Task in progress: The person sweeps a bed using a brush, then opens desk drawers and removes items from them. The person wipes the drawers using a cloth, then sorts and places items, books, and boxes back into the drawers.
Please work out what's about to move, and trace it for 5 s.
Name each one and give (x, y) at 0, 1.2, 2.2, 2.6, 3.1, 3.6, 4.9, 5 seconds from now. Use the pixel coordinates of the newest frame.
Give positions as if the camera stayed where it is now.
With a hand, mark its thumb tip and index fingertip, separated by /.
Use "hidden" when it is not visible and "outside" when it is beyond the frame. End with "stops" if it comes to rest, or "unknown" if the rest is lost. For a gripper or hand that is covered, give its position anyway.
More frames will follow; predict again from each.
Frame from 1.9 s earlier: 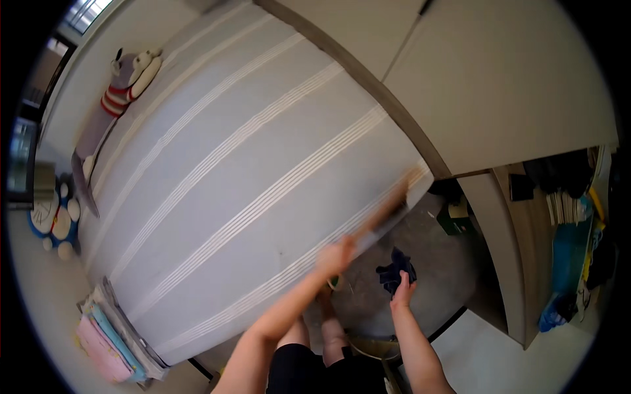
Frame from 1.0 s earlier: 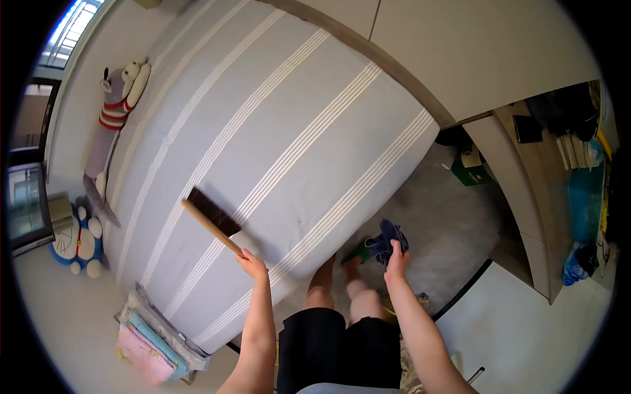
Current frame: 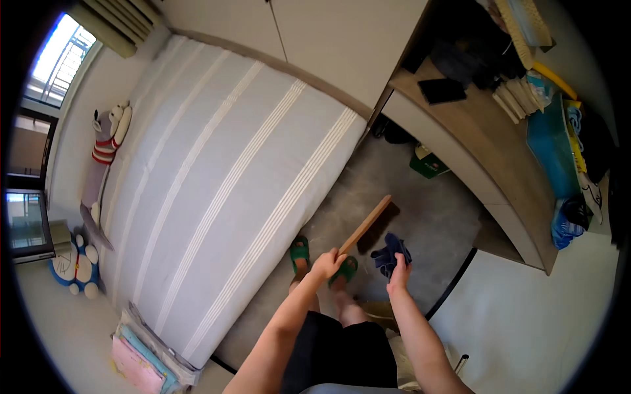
wooden bed brush: (367, 226) (213, 162) stops
dark blue cloth: (390, 255) (416, 190) (455, 122) (449, 153) (446, 256) (296, 174) (351, 168) (351, 168)
wooden desk drawer: (429, 138) (429, 138) (396, 173) (426, 181) (412, 191) (411, 199) stops
left hand: (339, 251)/(334, 250) (406, 194)/(412, 177) (454, 129)/(462, 122) (439, 153)/(454, 150) (440, 258)/(451, 247) (296, 186)/(292, 183) (401, 213)/(405, 208) (402, 215)/(406, 208)
right hand: (398, 253)/(400, 249) (425, 192)/(416, 191) (454, 206)/(452, 196) (478, 254)/(478, 251) (451, 257)/(452, 255) (438, 272)/(437, 272) (448, 250)/(454, 251) (448, 250)/(453, 252)

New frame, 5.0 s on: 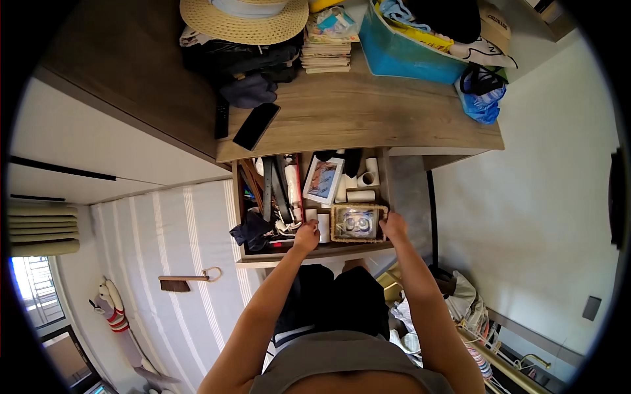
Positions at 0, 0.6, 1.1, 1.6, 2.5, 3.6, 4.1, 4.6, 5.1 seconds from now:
small wicker basket: (358, 223) (390, 194) (414, 122) (421, 111) stops
white picture frame: (322, 179) (324, 179) (303, 186) (360, 103) stops
black picture frame: hidden hidden (363, 160) (363, 160) (325, 185) (319, 102) stops
black fabric mask: (343, 161) (343, 161) (343, 161) (343, 161) (356, 172) (361, 89) stops
white cardboard tube: hidden hidden hidden hidden hidden (349, 174) (335, 179) (332, 198) (311, 89)
white cardboard tube: hidden hidden (372, 175) (372, 175) (372, 175) (372, 175) (365, 178) (355, 196) (347, 84)
white cardboard tube: hidden hidden hidden hidden hidden (363, 186) (363, 186) (349, 204) (334, 96)
left hand: (317, 229)/(318, 222) (331, 209)/(317, 185) (311, 208)/(300, 202) (333, 141)/(331, 143) (324, 213)/(317, 202) (331, 171)/(330, 166) (341, 189)/(327, 182) (327, 197)/(332, 198) (305, 97)/(315, 99)
right hand: (382, 222)/(390, 218) (422, 200)/(421, 198) (430, 142)/(432, 144) (416, 165)/(415, 162) (368, 183)/(372, 188) (374, 176)/(373, 173) (360, 183)/(366, 184) (353, 197)/(347, 200) (356, 85)/(347, 90)

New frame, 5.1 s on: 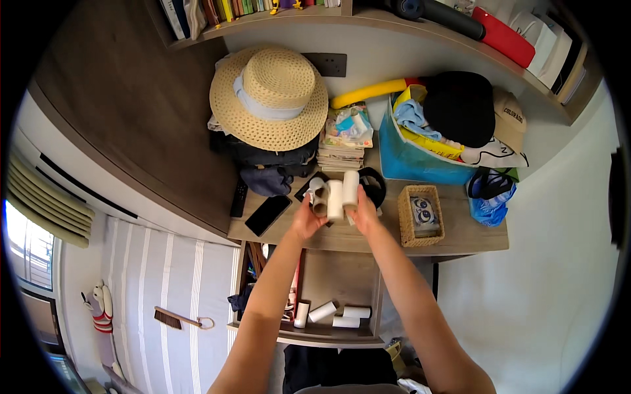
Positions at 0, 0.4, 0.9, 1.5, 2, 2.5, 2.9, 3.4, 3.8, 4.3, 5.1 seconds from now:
white cardboard tube: (318, 205) (328, 306) (328, 306) (328, 306) (328, 306) (328, 306) (328, 306) (328, 306) (328, 306) (306, 310) (302, 308)
white cardboard tube: (317, 187) (315, 164) stops
white cardboard tube: (350, 188) (335, 180) stops
white cardboard tube: (335, 199) (324, 178) stops
white cardboard tube: (302, 314) (302, 314) (302, 314) (311, 308) (290, 269) (315, 253) (362, 170) (378, 167) stops
white cardboard tube: (322, 311) (322, 311) (329, 311) (323, 313) (300, 277) (332, 258) (377, 183) (382, 189) (377, 201) stops
white cardboard tube: (357, 312) (357, 312) (349, 310) (340, 316) (339, 292) (368, 244) (382, 208) (388, 208) stops
white cardboard tube: (346, 322) (346, 322) (344, 321) (330, 317) (318, 313) (387, 250) (398, 190) (392, 182) stops
left hand: (310, 194)/(321, 195) (314, 204)/(315, 198) (335, 322)/(326, 306) (331, 319)/(319, 312) (298, 270)/(305, 272) (340, 266)/(327, 257) (368, 194)/(367, 178) (378, 201)/(385, 178) (340, 250)/(344, 232) (287, 314)/(284, 303) (249, 294)/(244, 288)
right hand: (359, 189)/(351, 190) (350, 204)/(353, 193) (355, 313)/(353, 303) (336, 326)/(342, 320) (333, 293)/(332, 296) (378, 253)/(381, 248) (390, 197)/(396, 193) (390, 219)/(392, 205) (374, 239)/(382, 226) (320, 317)/(320, 303) (314, 312)/(325, 305)

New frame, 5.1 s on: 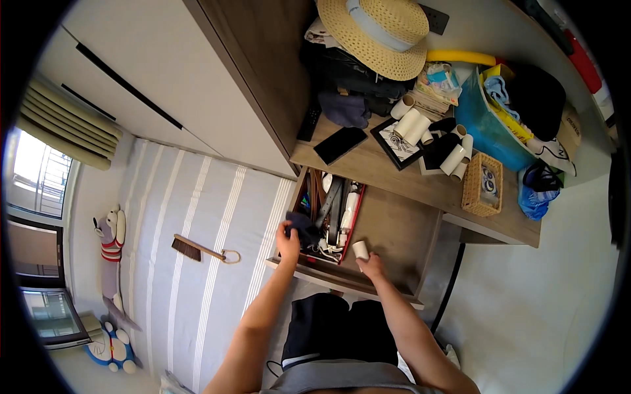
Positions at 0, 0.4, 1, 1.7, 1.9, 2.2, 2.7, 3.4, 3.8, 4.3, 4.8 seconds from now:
dark blue cloth: (302, 228) (314, 138) stops
red box of belts and cables: (329, 216) (329, 216) (338, 217) (346, 221) (339, 219) (342, 220) (359, 230) (351, 238) (402, 211) (488, 210) (500, 187)
white cardboard tube: (361, 251) (361, 239) (372, 245) (402, 253) (395, 253) (397, 263) (401, 267) (418, 262) (465, 256) (523, 253) (527, 215)
left hand: (299, 228)/(296, 220) (309, 182)/(303, 171) (320, 234)/(308, 228) (321, 233)/(319, 226) (317, 233)/(314, 231) (313, 232)/(312, 230) (321, 235)/(323, 233) (306, 252)/(307, 249) (355, 227)/(354, 221) (457, 193)/(451, 190) (479, 150)/(476, 140)
right hand: (359, 260)/(370, 256) (360, 247)/(365, 244) (369, 253)/(374, 251) (396, 257)/(399, 257) (392, 258)/(394, 257) (392, 268)/(399, 266) (395, 273)/(401, 272) (409, 262)/(410, 259) (453, 255)/(446, 255) (507, 255)/(502, 250) (505, 215)/(507, 211)

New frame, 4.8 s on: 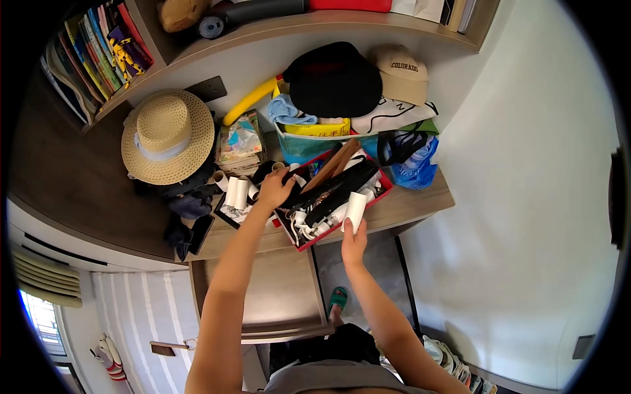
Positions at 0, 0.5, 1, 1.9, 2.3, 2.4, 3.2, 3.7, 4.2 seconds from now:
dark blue cloth: (177, 234) (177, 234) (177, 234) (184, 266) (231, 299) (243, 304) (251, 291) (261, 286) (237, 281)
red box of belts and cables: (331, 194) (323, 194) (316, 195) stops
white cardboard tube: (354, 212) (291, 223) (284, 223) stops
left hand: (286, 179)/(283, 170) (258, 259)/(258, 251) (235, 270)/(236, 263) (178, 274)/(178, 269) (213, 301)/(214, 296) (216, 300)/(218, 297) (224, 316)/(221, 308) (254, 294)/(253, 288) (252, 288)/(242, 275)
right hand: (343, 220)/(351, 211) (302, 231)/(302, 216) (282, 242)/(291, 227) (219, 295)/(215, 283) (239, 302)/(239, 293) (251, 302)/(254, 297) (275, 313)/(272, 308) (274, 284)/(276, 276) (289, 294)/(285, 284)

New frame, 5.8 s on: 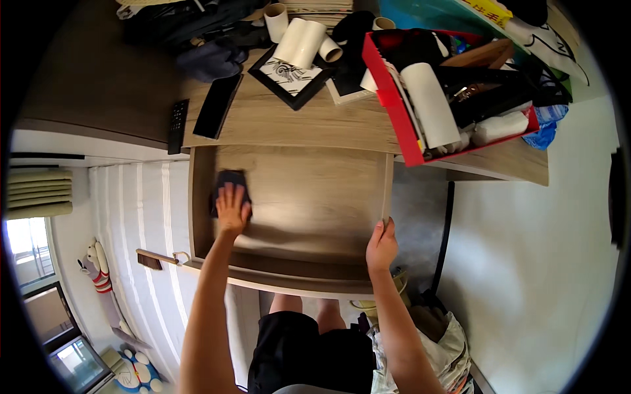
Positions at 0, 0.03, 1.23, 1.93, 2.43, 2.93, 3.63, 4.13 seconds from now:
dark blue cloth: (231, 192) (219, 195) (249, 241) (203, 193) (224, 260) (336, 274) (379, 157) (358, 272)
left hand: (261, 219)/(261, 206) (247, 207)/(239, 196) (256, 250)/(258, 243) (209, 217)/(214, 205) (217, 260)/(226, 257) (333, 276)/(343, 269) (377, 179)/(389, 163) (346, 287)/(361, 278)
right hand: (381, 224)/(389, 218) (378, 223)/(386, 217) (302, 254)/(301, 244) (312, 258)/(310, 250) (325, 263)/(320, 252) (382, 284)/(391, 274) (369, 279)/(378, 265) (367, 275)/(380, 264)

